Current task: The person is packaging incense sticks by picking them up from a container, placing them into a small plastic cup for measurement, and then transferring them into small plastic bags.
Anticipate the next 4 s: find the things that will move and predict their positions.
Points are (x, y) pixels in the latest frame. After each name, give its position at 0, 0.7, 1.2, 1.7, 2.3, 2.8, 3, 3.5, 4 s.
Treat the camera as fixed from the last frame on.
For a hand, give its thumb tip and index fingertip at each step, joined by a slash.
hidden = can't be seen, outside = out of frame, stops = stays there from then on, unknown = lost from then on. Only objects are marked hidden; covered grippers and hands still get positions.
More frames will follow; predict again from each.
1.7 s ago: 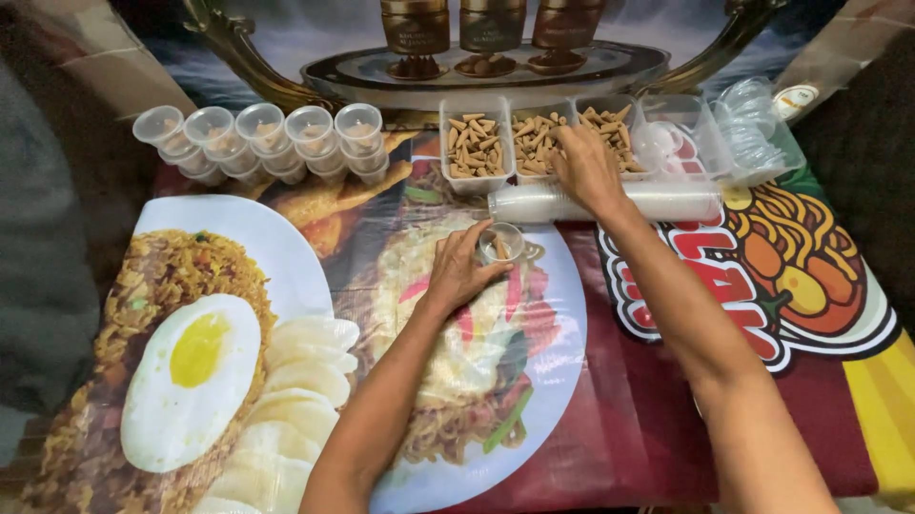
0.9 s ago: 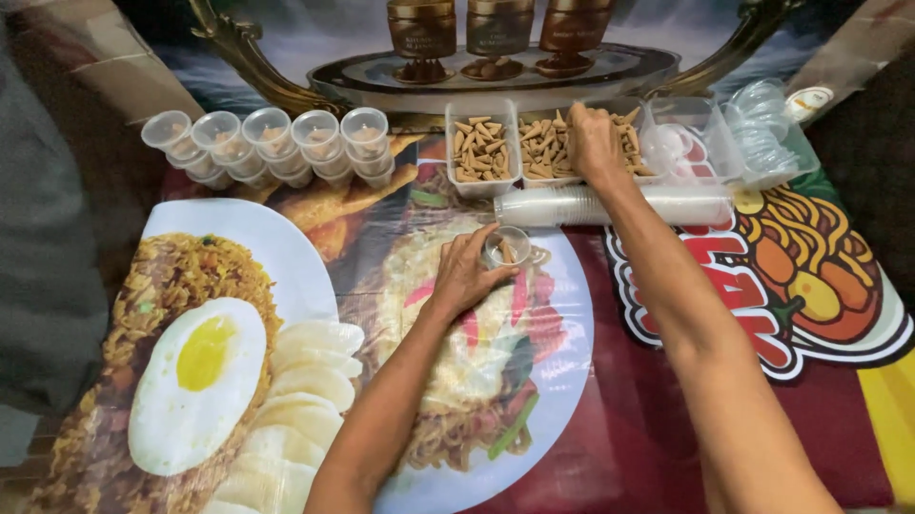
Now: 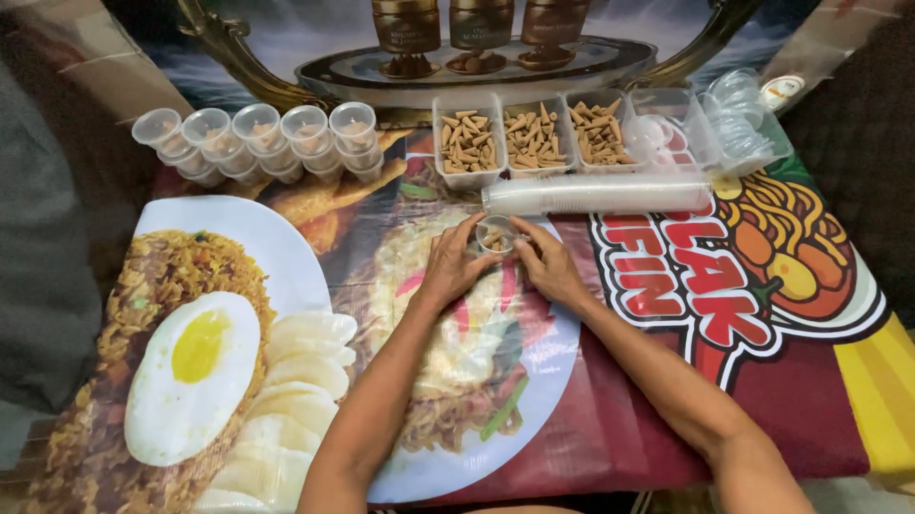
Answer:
small clear plastic cup: (495, 237) (492, 240) (452, 228) (450, 226) (451, 227) (450, 224) (450, 224) (450, 225) (485, 238)
brown incense cone: hidden hidden hidden hidden hidden hidden hidden (475, 122) (486, 227)
left hand: (501, 265)/(483, 215) (505, 270)/(485, 220) (470, 247)/(438, 209) (469, 245)/(431, 207) (470, 247)/(432, 209) (469, 243)/(432, 206) (469, 244)/(432, 205) (469, 244)/(434, 206) (503, 261)/(478, 221)
right hand: (517, 241)/(509, 216) (509, 250)/(512, 223) (494, 184)/(494, 164) (491, 140)/(492, 143) (482, 144)/(483, 146) (478, 144)/(475, 144) (477, 142)/(479, 145) (482, 141)/(479, 135) (497, 231)/(492, 228)

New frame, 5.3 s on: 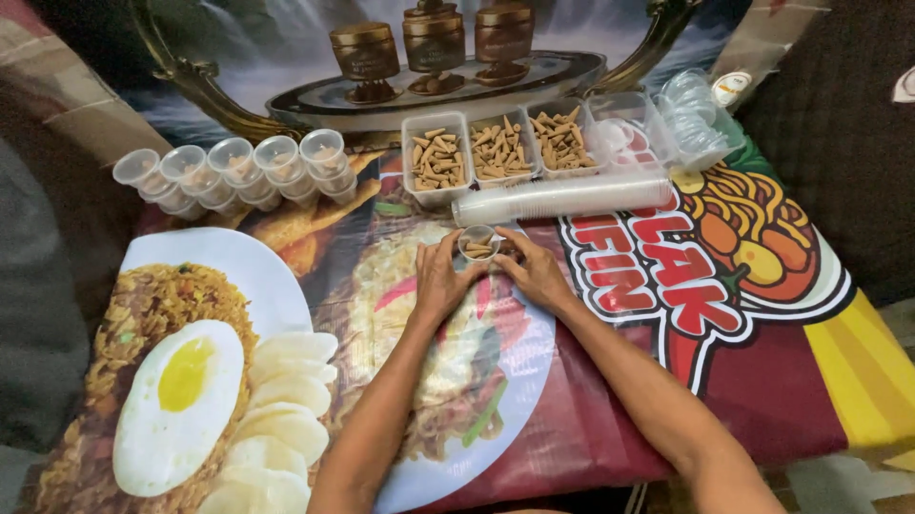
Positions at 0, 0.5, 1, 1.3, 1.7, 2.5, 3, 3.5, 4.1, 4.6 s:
round clear plastic lid: hidden hidden hidden hidden hidden hidden (629, 111) (488, 231) (474, 236) (477, 239)
left hand: (489, 271)/(463, 231) (487, 268)/(458, 225) (487, 269)/(459, 227) (485, 267)/(459, 227) (485, 273)/(459, 232) (486, 273)/(461, 234) (487, 272)/(461, 232) (451, 248)/(442, 225) (463, 242)/(456, 225) (465, 244)/(458, 228)
right hand: (496, 260)/(494, 229) (492, 258)/(493, 226) (494, 255)/(492, 228) (520, 232)/(520, 208) (631, 133)/(632, 119) (624, 167)/(615, 138) (638, 106)/(643, 111) (514, 216)/(506, 222) (488, 228)/(482, 226) (488, 238)/(482, 224)

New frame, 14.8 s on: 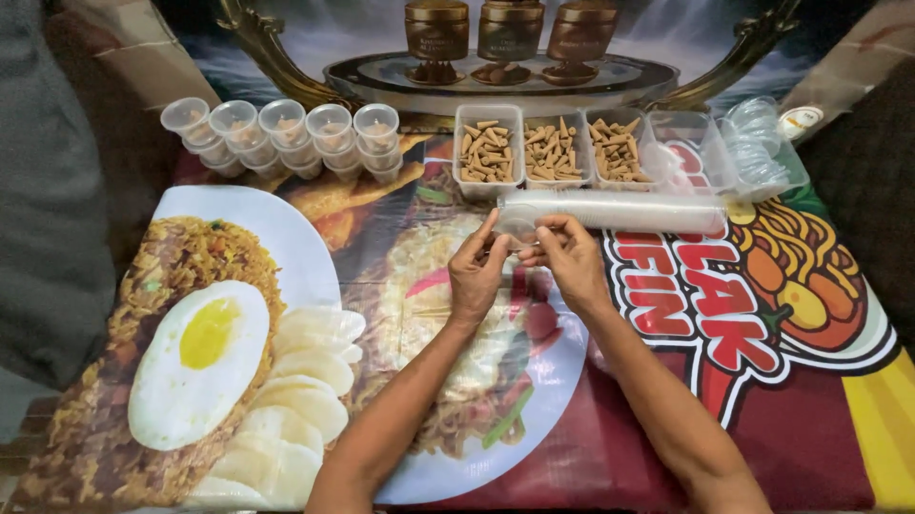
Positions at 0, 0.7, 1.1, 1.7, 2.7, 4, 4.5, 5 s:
left hand: (503, 239)/(492, 211) (503, 237)/(494, 210) (510, 241)/(501, 214) (510, 240)/(501, 214) (529, 251)/(501, 215) (488, 217)/(505, 203) (517, 229)/(503, 222) (522, 233)/(508, 205)
right hand: (541, 230)/(537, 218) (537, 232)/(539, 223) (544, 228)/(541, 221) (542, 230)/(541, 220) (540, 239)/(543, 234) (516, 255)/(527, 230) (541, 230)/(548, 213) (526, 241)/(547, 216)

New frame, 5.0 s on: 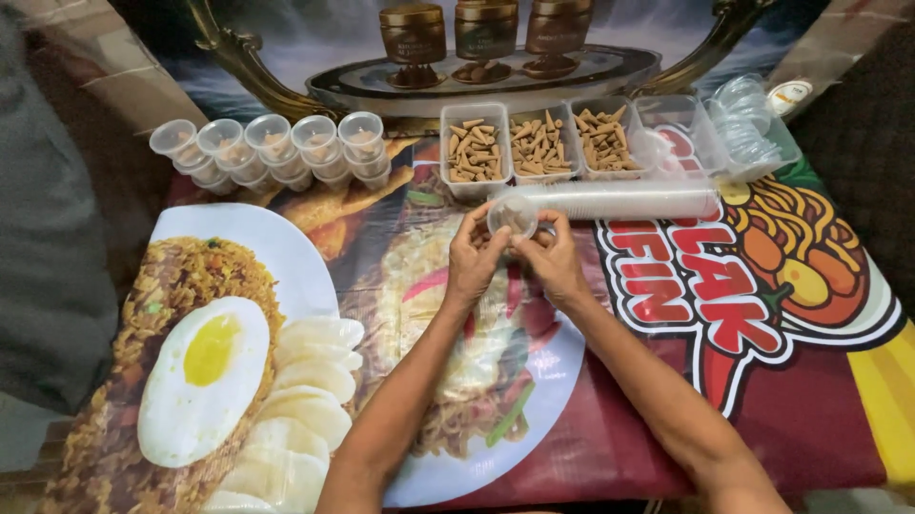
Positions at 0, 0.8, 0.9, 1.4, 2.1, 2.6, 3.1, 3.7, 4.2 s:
right hand: (513, 238)/(534, 211) (534, 221)/(537, 203) (515, 232)/(528, 202) (532, 219)/(537, 200) (527, 225)/(538, 201) (526, 226)/(533, 203) (518, 237)/(535, 207) (531, 225)/(537, 208) (534, 222)/(536, 204)

